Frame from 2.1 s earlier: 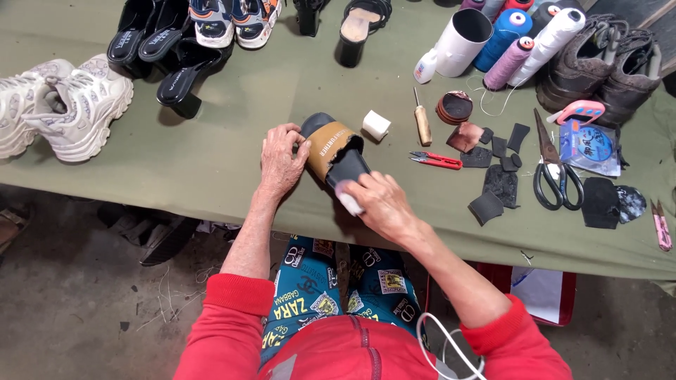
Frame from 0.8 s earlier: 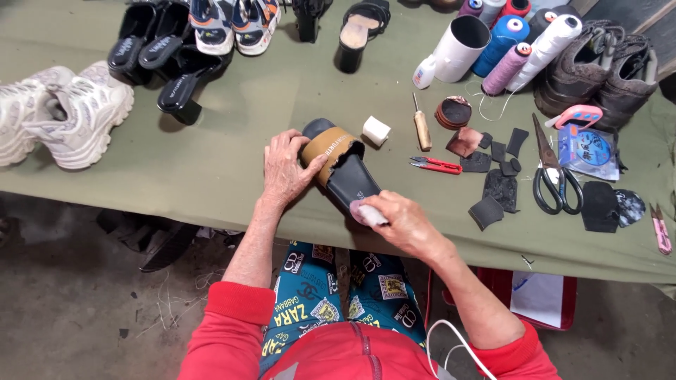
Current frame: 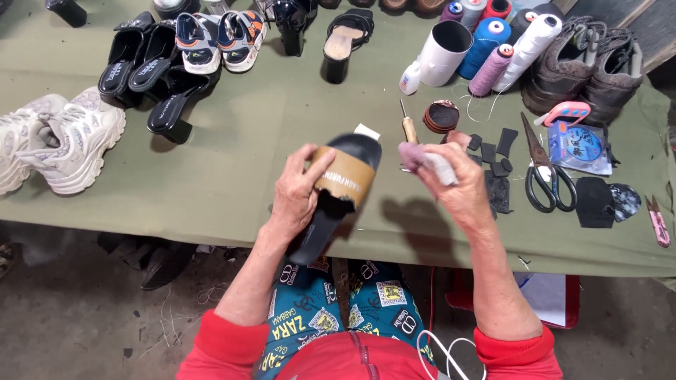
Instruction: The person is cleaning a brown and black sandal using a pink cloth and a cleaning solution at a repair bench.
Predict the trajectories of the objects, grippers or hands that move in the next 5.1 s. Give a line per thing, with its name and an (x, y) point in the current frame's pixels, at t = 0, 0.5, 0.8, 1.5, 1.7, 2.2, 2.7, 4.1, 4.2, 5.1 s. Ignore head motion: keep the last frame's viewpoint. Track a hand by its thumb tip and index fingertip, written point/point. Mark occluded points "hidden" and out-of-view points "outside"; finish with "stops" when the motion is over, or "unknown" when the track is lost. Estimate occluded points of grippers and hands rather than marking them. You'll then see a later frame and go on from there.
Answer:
brown and black slide sandal: (336, 194) (325, 206) (323, 203) (329, 199) (334, 204) (321, 193) (328, 186) stops
pink cloth: (426, 163) (364, 178) (362, 172) (397, 179) (377, 175) (413, 174) (341, 187) (337, 208) (344, 212) (365, 215)
left hand: (313, 172)/(331, 155) (327, 190)/(338, 171) (323, 188)/(328, 166) (305, 173)/(320, 157) (312, 176)/(331, 161) (288, 184)/(291, 141) (318, 176)/(302, 149) (306, 163)/(303, 157) stops
right hand: (414, 171)/(417, 152) (353, 175)/(356, 166) (353, 169)/(360, 162) (392, 179)/(391, 172) (377, 177)/(378, 166) (405, 178)/(406, 161) (347, 194)/(343, 178) (337, 212)/(339, 209) (346, 218)/(348, 215) (372, 213)/(370, 214)

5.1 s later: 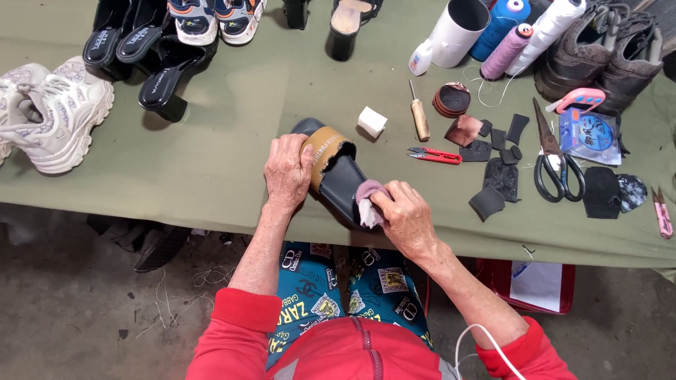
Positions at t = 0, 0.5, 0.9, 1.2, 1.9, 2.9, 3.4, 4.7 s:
pink cloth: (370, 202) (337, 199) (373, 192) (362, 169) (359, 181) (379, 181) (394, 174) (389, 188)
left hand: (311, 146)/(307, 141) (309, 147)/(307, 141) (309, 148)/(307, 141) (309, 147)/(306, 141) (310, 147)/(307, 139) (308, 134)/(305, 129) (316, 144)/(321, 126) (321, 134)/(321, 120)
right hand: (377, 200)/(376, 201) (340, 194)/(342, 197) (375, 192)/(375, 190) (361, 178)/(362, 163) (365, 188)/(359, 175) (383, 190)/(381, 182) (398, 181)/(394, 176) (387, 197)/(380, 179)

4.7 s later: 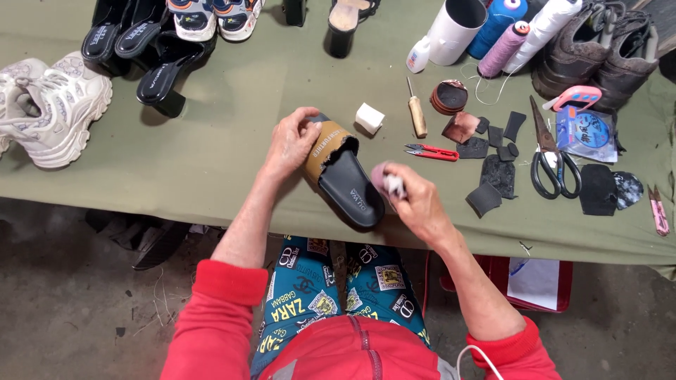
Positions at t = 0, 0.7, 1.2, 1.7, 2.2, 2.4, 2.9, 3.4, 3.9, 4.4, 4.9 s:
brown and black slide sandal: (339, 170) (334, 166) (331, 167) (326, 158) (330, 163) (335, 166) (333, 166) (334, 164) (327, 160) (319, 136) (343, 156)
pink cloth: (388, 182) (378, 186) (368, 192) (328, 176) (352, 205) (382, 189) (358, 178) (400, 184) (405, 184) (424, 168) (410, 128)
left hand: (320, 128)/(319, 114) (351, 202)/(350, 194) (320, 193)/(323, 179) (306, 187)/(306, 167) (313, 187)/(306, 167) (315, 187)/(307, 167) (330, 187)/(307, 167) (338, 162)/(351, 157) (314, 146)/(333, 150) (301, 140)/(309, 137) (338, 160)/(342, 150)
right hand: (386, 191)/(379, 173) (377, 186)/(374, 180) (368, 200)/(361, 181) (325, 191)/(331, 168) (353, 210)/(354, 201) (381, 196)/(383, 191) (365, 186)/(361, 175) (400, 189)/(399, 174) (405, 187)/(405, 184) (413, 169)/(413, 160) (403, 141)/(411, 110)

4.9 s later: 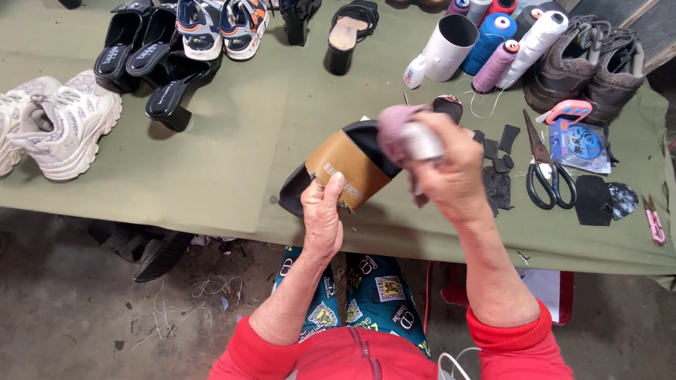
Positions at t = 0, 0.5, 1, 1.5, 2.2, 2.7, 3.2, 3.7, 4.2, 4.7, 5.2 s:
brown and black slide sandal: (343, 169) (334, 170) (316, 157) (329, 160) (296, 144) (239, 114) (244, 127) (284, 142) (292, 144) stops
pink cloth: (408, 141) (381, 153) (412, 171) (416, 168) (381, 186) (300, 235) (356, 199) (361, 189) (353, 204) (348, 195) (359, 170)
left hand: (338, 172)/(342, 163) (340, 178)/(345, 174) (305, 163)/(313, 153) (306, 163)/(312, 152) (259, 136)/(271, 141) (193, 117)/(208, 115) (207, 120)/(220, 123) (265, 128)/(273, 133) (301, 144)/(307, 141) (339, 198)/(338, 165) (294, 170)/(287, 155)
right hand: (401, 153)/(407, 124) (386, 143)/(393, 143) (419, 164)/(412, 160) (423, 166)/(422, 149) (389, 168)/(385, 154) (302, 236)/(294, 233) (369, 208)/(366, 165) (370, 184)/(365, 173) (359, 205)/(358, 202) (350, 197)/(345, 168) (364, 184)/(364, 157)

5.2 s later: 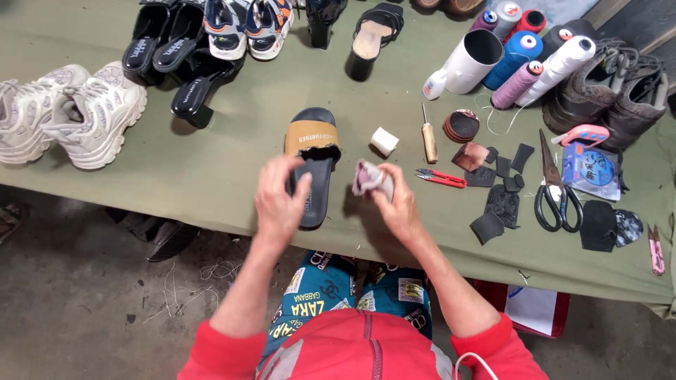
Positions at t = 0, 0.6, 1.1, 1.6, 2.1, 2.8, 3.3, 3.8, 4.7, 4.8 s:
brown and black slide sandal: (312, 166) (321, 166) (335, 170) (337, 174) (326, 157) (326, 156) (321, 157) (318, 148) (341, 137) (339, 141)
pink cloth: (372, 180) (382, 147) (393, 137) (394, 137) (379, 177) (393, 192) (382, 193) (402, 173) (341, 183) (348, 173)
left hand: (310, 178)/(305, 163) (307, 150)/(311, 120) (310, 149)/(320, 125) (312, 150)/(323, 125) (297, 147)/(295, 115) (323, 126)/(309, 111) (315, 125)/(301, 126) (270, 131)/(267, 136) (302, 175)/(300, 168) (300, 179)/(299, 171)
right hand: (376, 194)/(377, 168) (383, 152)/(386, 133) (395, 143)/(393, 122) (397, 144)/(393, 122) (380, 186)/(371, 166) (397, 201)/(390, 179) (386, 200)/(380, 178) (399, 181)/(397, 158) (339, 195)/(341, 177) (347, 183)/(351, 166)

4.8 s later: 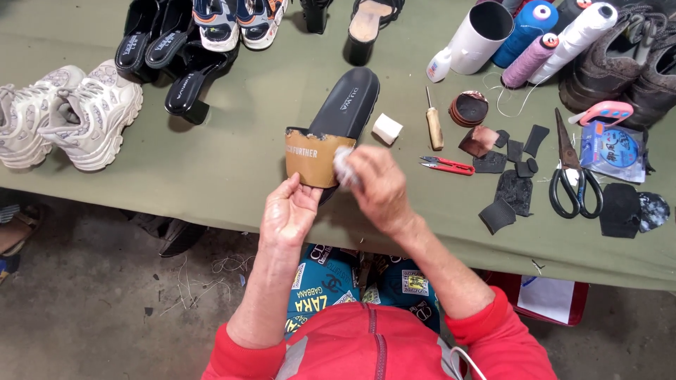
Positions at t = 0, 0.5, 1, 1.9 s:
brown and black slide sandal: (334, 134) (337, 147) (309, 143) (299, 157)
pink cloth: (345, 167) (377, 135) (369, 176) (378, 192)
left hand: (298, 174)/(296, 166) (302, 182)/(300, 174) (273, 178)/(263, 179) (264, 171)/(265, 166)
right hand: (344, 177)/(348, 160) (378, 140)/(378, 122) (372, 184)/(375, 158) (439, 84)/(460, 66)

